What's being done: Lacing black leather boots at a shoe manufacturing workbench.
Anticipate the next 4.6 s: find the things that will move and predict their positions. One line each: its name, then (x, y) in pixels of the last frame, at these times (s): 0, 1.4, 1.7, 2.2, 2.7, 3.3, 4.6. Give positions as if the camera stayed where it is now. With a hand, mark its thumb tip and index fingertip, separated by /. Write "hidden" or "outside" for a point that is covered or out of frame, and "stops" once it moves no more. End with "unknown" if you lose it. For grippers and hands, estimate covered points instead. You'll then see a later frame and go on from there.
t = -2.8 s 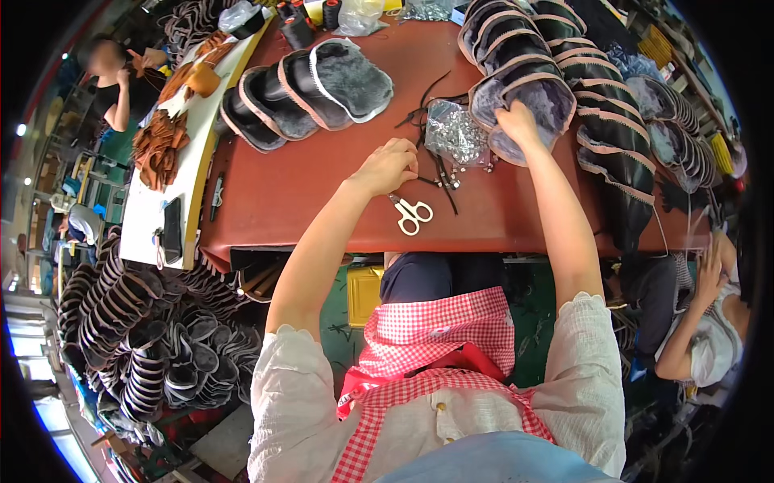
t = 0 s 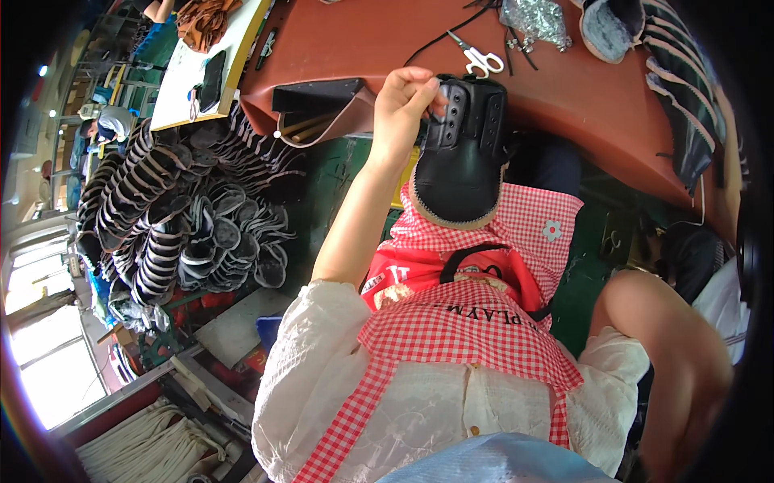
black leather boot upper: (460, 151) (468, 148) (469, 148) (467, 148) (468, 143) (448, 138) (440, 133)
black shoelace: (423, 51) (500, 185) (499, 186) (497, 186) (480, 154) (422, 164) (415, 181)
left hand: (432, 81)/(426, 77) (472, 153)/(472, 146) (474, 156)/(475, 147) (475, 155)/(475, 148) (447, 158)/(450, 145) (405, 180)/(404, 148) (432, 138)/(431, 130)
right hand: (660, 427)/(678, 413) (494, 156)/(495, 146) (492, 158)/(498, 151) (486, 161)/(496, 156) (503, 162)/(509, 160) (430, 170)/(446, 167) (486, 70)/(491, 57)

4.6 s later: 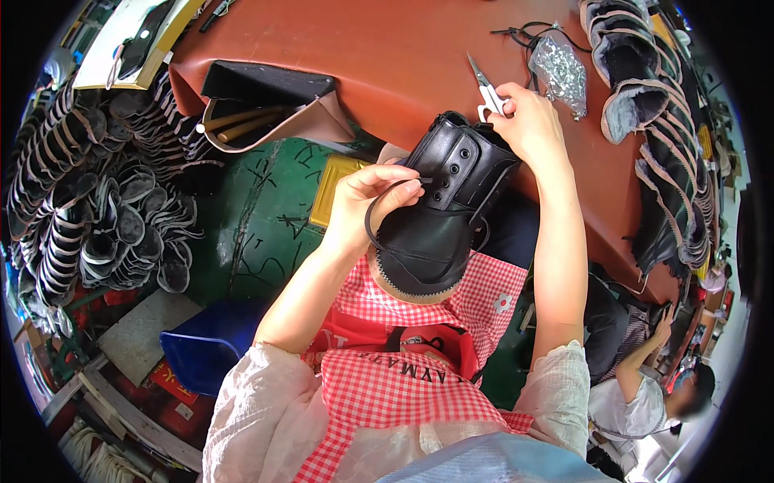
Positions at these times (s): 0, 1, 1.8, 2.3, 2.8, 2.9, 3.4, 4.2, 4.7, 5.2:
black leather boot upper: (441, 205) (441, 205) (443, 204) (443, 203) (447, 201) (446, 203) (446, 203) (446, 203) (451, 219) (445, 214)
black shoelace: (377, 239) (391, 253) (403, 246) (413, 249) (429, 261) (422, 292) (428, 250) (520, 151) (676, 188) (479, 201)
white-handled scissors: (490, 94) (486, 230) (514, 111) stops
left hand: (412, 187)/(411, 174) (431, 224)/(432, 168) (424, 201)/(423, 169) (424, 201)/(435, 170) (419, 247)/(439, 226) (413, 285)/(426, 269) (410, 270)/(429, 261) (510, 167)/(521, 149) (505, 191)/(508, 161) (333, 103)/(357, 90)
right hand: (492, 113)/(502, 100) (513, 260)/(489, 214) (511, 151)/(515, 142) (447, 207)/(443, 201) (437, 294)/(441, 292) (439, 311)/(441, 308) (471, 232)/(472, 234) (528, 160)/(520, 144) unknown

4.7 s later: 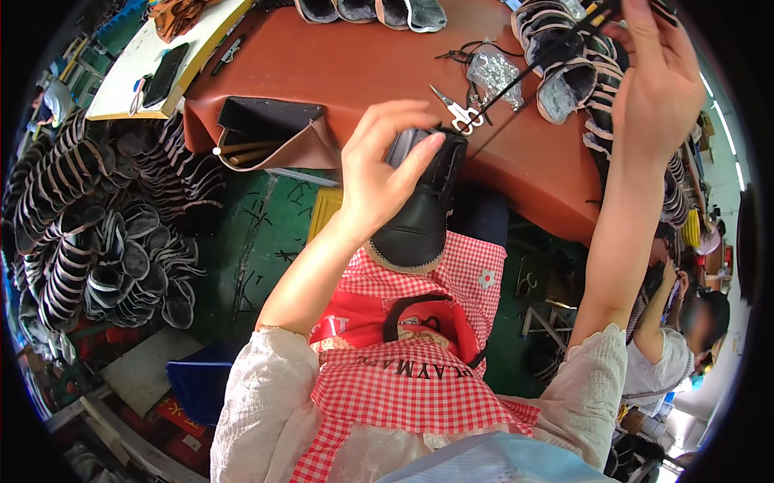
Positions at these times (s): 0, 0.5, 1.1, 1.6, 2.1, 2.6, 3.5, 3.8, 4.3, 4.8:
black leather boot upper: (417, 199) (411, 196) (411, 196) (417, 192) (418, 193) (417, 195) (414, 179) (412, 182) stops
black shoelace: (520, 82) (431, 174) (424, 191) (451, 182) (445, 197) (445, 197) (380, 183) (382, 190) (386, 195) (389, 192)
left hand: (434, 143)/(429, 122) (320, 114)/(334, 108) (283, 156)/(294, 157) (408, 181)/(409, 173) (424, 185)/(427, 177) (426, 183)/(428, 177) (366, 190)/(375, 166) (391, 160)/(390, 153) (400, 164)/(397, 156) (400, 171)/(398, 157)
right hand: (598, 3)/outside (640, 162)/(637, 149) (521, 219)/(522, 214) (479, 194)/(484, 185) (439, 201)/(447, 190) (443, 195)/(448, 189) (387, 188)/(394, 186) (432, 168)/(435, 162) (416, 175)/(416, 166) (422, 174)/(424, 170)

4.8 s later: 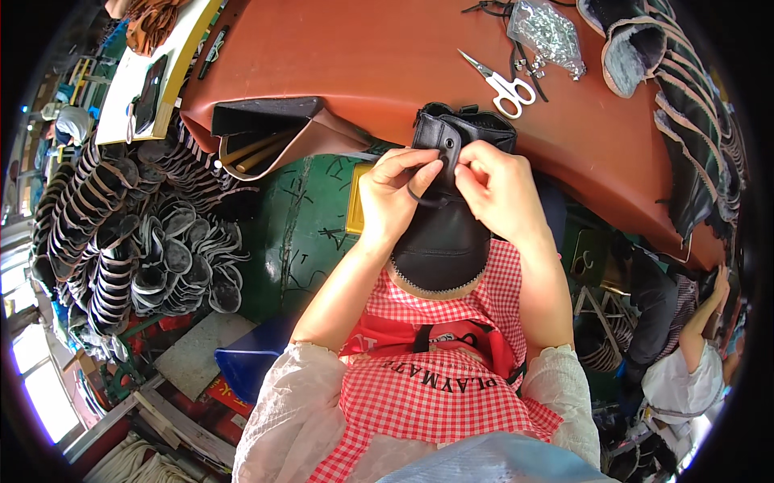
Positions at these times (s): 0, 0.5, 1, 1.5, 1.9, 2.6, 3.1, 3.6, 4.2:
black shoelace: (421, 198) (539, 202) (503, 161) (474, 159) (494, 147) (541, 175) (502, 169) (497, 176) (471, 171)
left hand: (435, 169)/(431, 151) (511, 187)/(523, 167) (453, 186)/(453, 175) (422, 169)/(422, 158) (422, 169)/(428, 162) (520, 181)/(521, 175) (477, 152)/(478, 137) (475, 157)/(484, 144) (424, 129)/(427, 119)
right hand: (462, 173)/(466, 167) (564, 216)/(564, 208) (549, 169)/(546, 166) (560, 153)/(549, 146) (640, 138)/(629, 127) (563, 185)/(569, 173) (518, 172)/(527, 160) (499, 174)/(510, 167) (504, 176)/(518, 160)

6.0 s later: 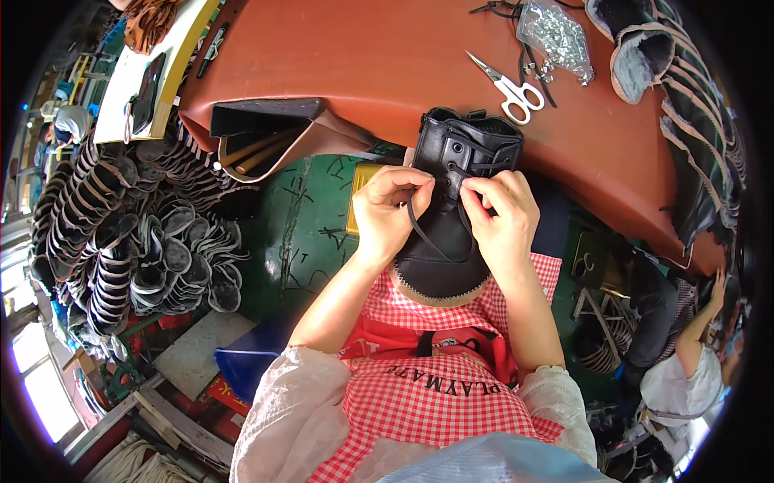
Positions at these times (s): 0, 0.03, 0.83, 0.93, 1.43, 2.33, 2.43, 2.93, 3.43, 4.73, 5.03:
black leather boot upper: (452, 205) (453, 206) (450, 207) (450, 208) (459, 209) (495, 216) (495, 216) (495, 216) (466, 210) (453, 208) (454, 204)
black shoelace: (426, 238) (426, 238) (421, 238) (415, 236) (407, 236) (604, 273) (609, 265) (565, 229) (497, 237) (516, 221) (435, 162)
left hand: (431, 187)/(426, 177) (431, 188)/(426, 178) (433, 187)/(429, 168) (428, 183)/(425, 171) (407, 177)/(412, 169) (577, 261)/(589, 250) (587, 259)/(590, 251) (543, 202)/(550, 188) (464, 177)/(465, 169) (468, 180)/(468, 178) (275, 148)/(276, 147)
right hand: (464, 190)/(469, 187) (464, 190)/(469, 186) (455, 189)/(455, 183) (450, 187)/(453, 182) (452, 192)/(459, 189) (632, 302)/(628, 291) (622, 281)/(628, 276) (574, 218)/(583, 210) (500, 192)/(510, 186) (503, 190)/(512, 183) (517, 204)/(527, 186)

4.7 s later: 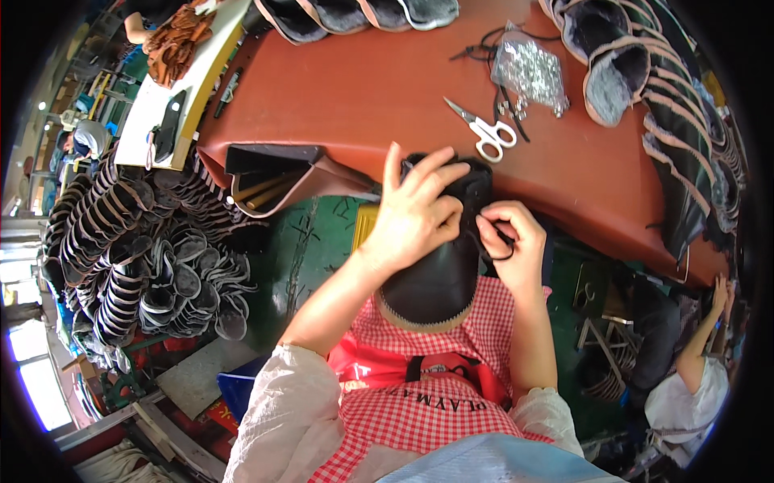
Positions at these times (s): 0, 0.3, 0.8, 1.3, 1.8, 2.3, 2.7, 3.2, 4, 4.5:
black shoelace: (493, 251) (416, 201) (359, 202) (413, 221) (416, 231) (414, 222) (470, 182) (453, 229) (454, 202) (457, 193)
left hand: (448, 216)/(447, 214) (281, 187)/(281, 186) (344, 217)/(331, 199) (413, 190)/(412, 179) (429, 198)/(424, 187) (432, 194)/(424, 178) (428, 202)/(423, 179) (456, 220)/(457, 204) (450, 214)/(454, 196) (453, 215)/(460, 197)
right hand: (481, 224)/(490, 217) (493, 236)/(501, 218) (388, 221)/(395, 217) (460, 192)/(459, 184) (455, 190)/(456, 181) (453, 192)/(450, 183) (541, 176)/(533, 175) (462, 240)/(464, 230) (465, 177)/(463, 170) (459, 175)/(458, 167)

